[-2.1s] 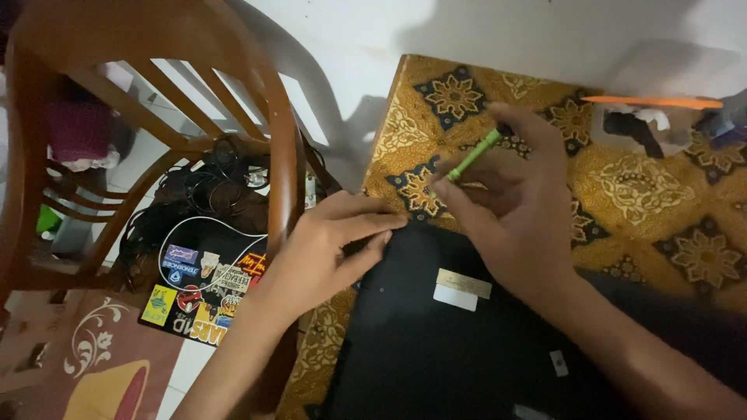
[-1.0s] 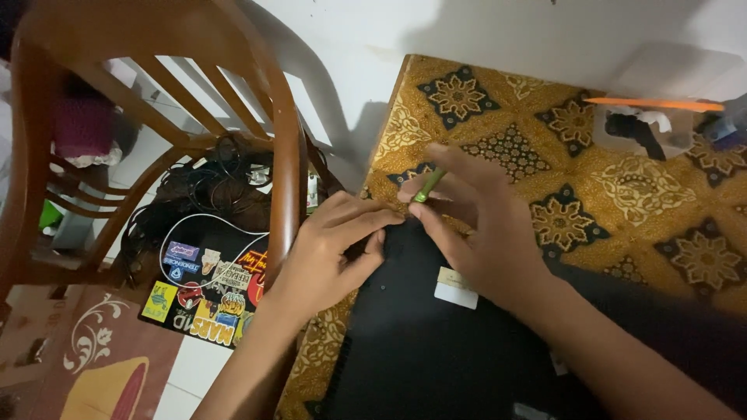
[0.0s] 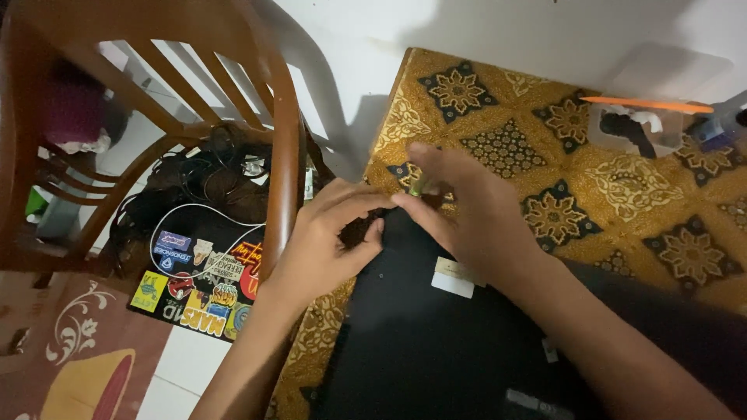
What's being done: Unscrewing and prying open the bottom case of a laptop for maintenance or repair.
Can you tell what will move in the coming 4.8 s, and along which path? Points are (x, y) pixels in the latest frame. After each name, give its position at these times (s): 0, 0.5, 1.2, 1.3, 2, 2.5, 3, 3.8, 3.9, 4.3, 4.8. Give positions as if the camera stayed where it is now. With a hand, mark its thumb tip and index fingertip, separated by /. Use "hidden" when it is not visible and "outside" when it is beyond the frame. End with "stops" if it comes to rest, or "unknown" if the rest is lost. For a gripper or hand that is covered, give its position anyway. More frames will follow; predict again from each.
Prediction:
small green screwdriver: (418, 184) (414, 189) (413, 186) (411, 191) (414, 188) (409, 187) (419, 188) outside outside outside outside
left hand: (380, 220)/(396, 204) (380, 221)/(396, 202) (380, 221)/(392, 204) (381, 221)/(393, 204) (378, 219)/(391, 203) (378, 219)/(391, 203) (378, 219)/(391, 204) (402, 227)/(418, 209) (418, 226)/(415, 207) (419, 217)/(393, 226) (411, 222)/(379, 212)
right hand: (406, 206)/(416, 154) (419, 216)/(414, 159) (404, 205)/(404, 149) (411, 213)/(408, 154) (413, 212)/(414, 155) (403, 212)/(407, 157) (409, 214)/(425, 154) outside outside outside outside

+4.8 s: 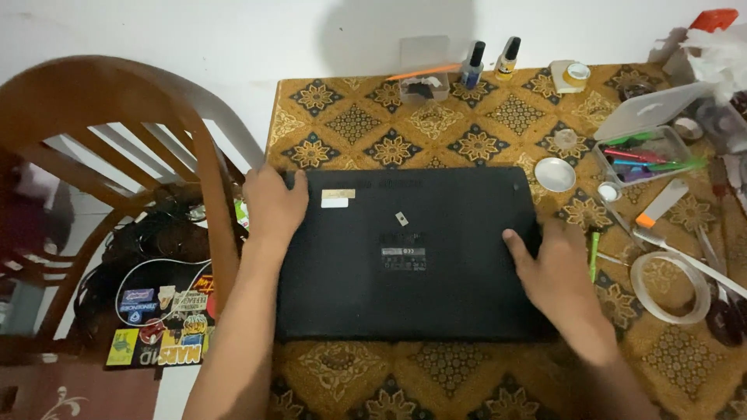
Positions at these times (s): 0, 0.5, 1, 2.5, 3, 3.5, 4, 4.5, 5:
black ASUS laptop: (405, 252) (409, 251) (406, 249) (415, 264) (415, 268) (410, 268) (409, 258) stops
small green screwdriver: (594, 255) (594, 255) (594, 255) (594, 255) (594, 255) (594, 255) (610, 240) (583, 173) (566, 184)
left hand: (297, 170)/(279, 175) (306, 182)/(289, 211) (272, 165)/(269, 192) (201, 196)/(211, 230) (191, 202)/(207, 232) (196, 199)/(212, 226) (264, 172)/(263, 208) (279, 184)/(258, 192) (282, 184)/(262, 193)
right hand: (504, 234)/(535, 225) (528, 208)/(532, 219) (563, 212)/(545, 219) (603, 249)/(606, 232) (607, 256)/(613, 238) (591, 265)/(613, 242) (601, 268)/(622, 220) (560, 195)/(607, 136) (554, 201)/(586, 152)

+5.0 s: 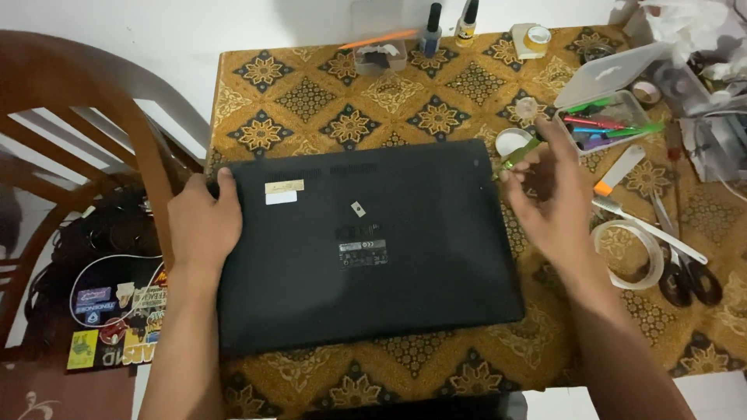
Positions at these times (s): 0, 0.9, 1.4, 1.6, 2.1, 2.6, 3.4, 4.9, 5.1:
black ASUS laptop: (363, 243) (361, 245) (354, 244) (354, 244) (354, 244) (354, 244) (346, 236) (331, 229) (337, 239)
small green screwdriver: (521, 154) (493, 165) (369, 183) (363, 184) (354, 192) (562, 207) hidden hidden hidden
left hand: (223, 168)/(205, 179) (224, 170)/(223, 192) (223, 171)/(214, 184) (223, 172)/(211, 181) (224, 172)/(215, 182) (225, 169)/(223, 191) (127, 170)/(137, 182) (85, 319)/(105, 257) (90, 331)/(108, 274)
right hand: (511, 173)/(539, 119) (477, 183)/(507, 150) (373, 199)/(369, 148) (372, 202)/(366, 153) (367, 207)/(350, 168) (543, 236)/(555, 176) (499, 184)/(496, 161) (586, 178)/(504, 180) (624, 211)/(524, 193)

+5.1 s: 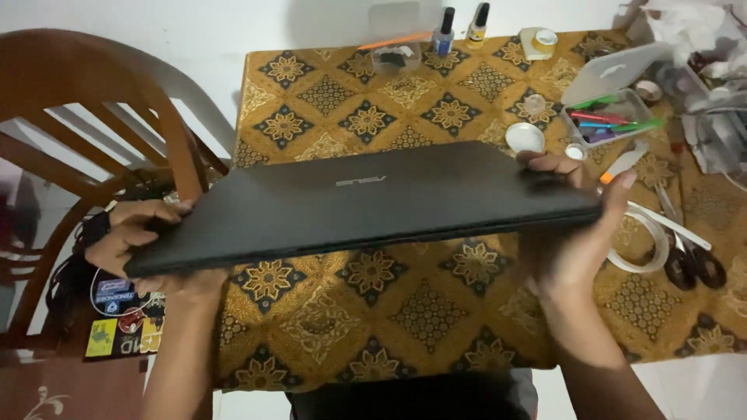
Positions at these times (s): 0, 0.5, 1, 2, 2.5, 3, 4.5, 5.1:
black ASUS laptop: (368, 205) (369, 209) (359, 215) (358, 218) (362, 211) (365, 208) (362, 200) (368, 181)
left hand: (141, 286)/(155, 239) (156, 293)/(157, 243) (148, 298)/(160, 252) (149, 302)/(168, 256) (162, 285)/(147, 255) (441, 249)/(436, 210) (441, 241)/(442, 209) (443, 209)/(450, 179)
right hand: (632, 177)/(539, 167) (535, 229)/(565, 192) (508, 243)/(547, 214) (517, 242)/(555, 214) (516, 227)/(565, 201) (516, 231)/(563, 205) (511, 245)/(528, 210) (595, 215)/(605, 202)

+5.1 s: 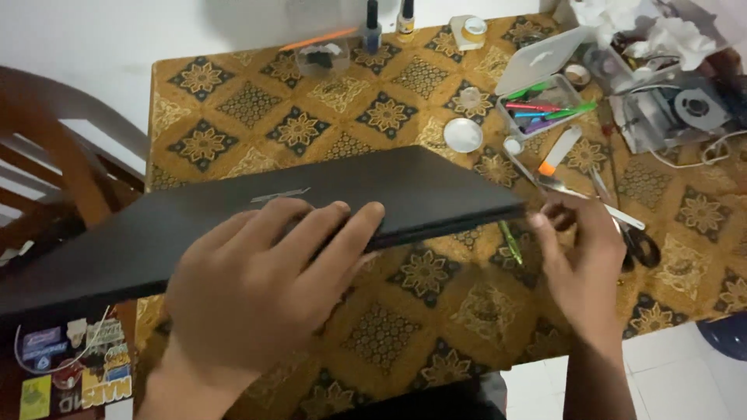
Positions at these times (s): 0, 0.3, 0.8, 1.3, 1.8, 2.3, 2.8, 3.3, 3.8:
black ASUS laptop: (274, 228) (287, 208) (287, 194) (281, 190) (271, 181) (271, 179) (270, 183) (269, 190) (268, 191)
small green screwdriver: (510, 241) (510, 241) (578, 211) (570, 205) (526, 189) (520, 186) (525, 182) (530, 194) (528, 196)
left hand: (366, 246)/(370, 213) (361, 210)/(400, 171) (354, 174)/(403, 145) (344, 173)/(399, 142) (352, 159)/(400, 126) (352, 153)/(399, 121) (355, 152)/(402, 122) (354, 156)/(405, 127) (352, 157)/(404, 126)
right hand: (534, 219)/(543, 204) (499, 242)/(518, 216) (568, 214)/(588, 211) (565, 212)/(594, 231) (519, 196)/(546, 175) (518, 192)/(531, 177) (522, 192)/(533, 181) stops

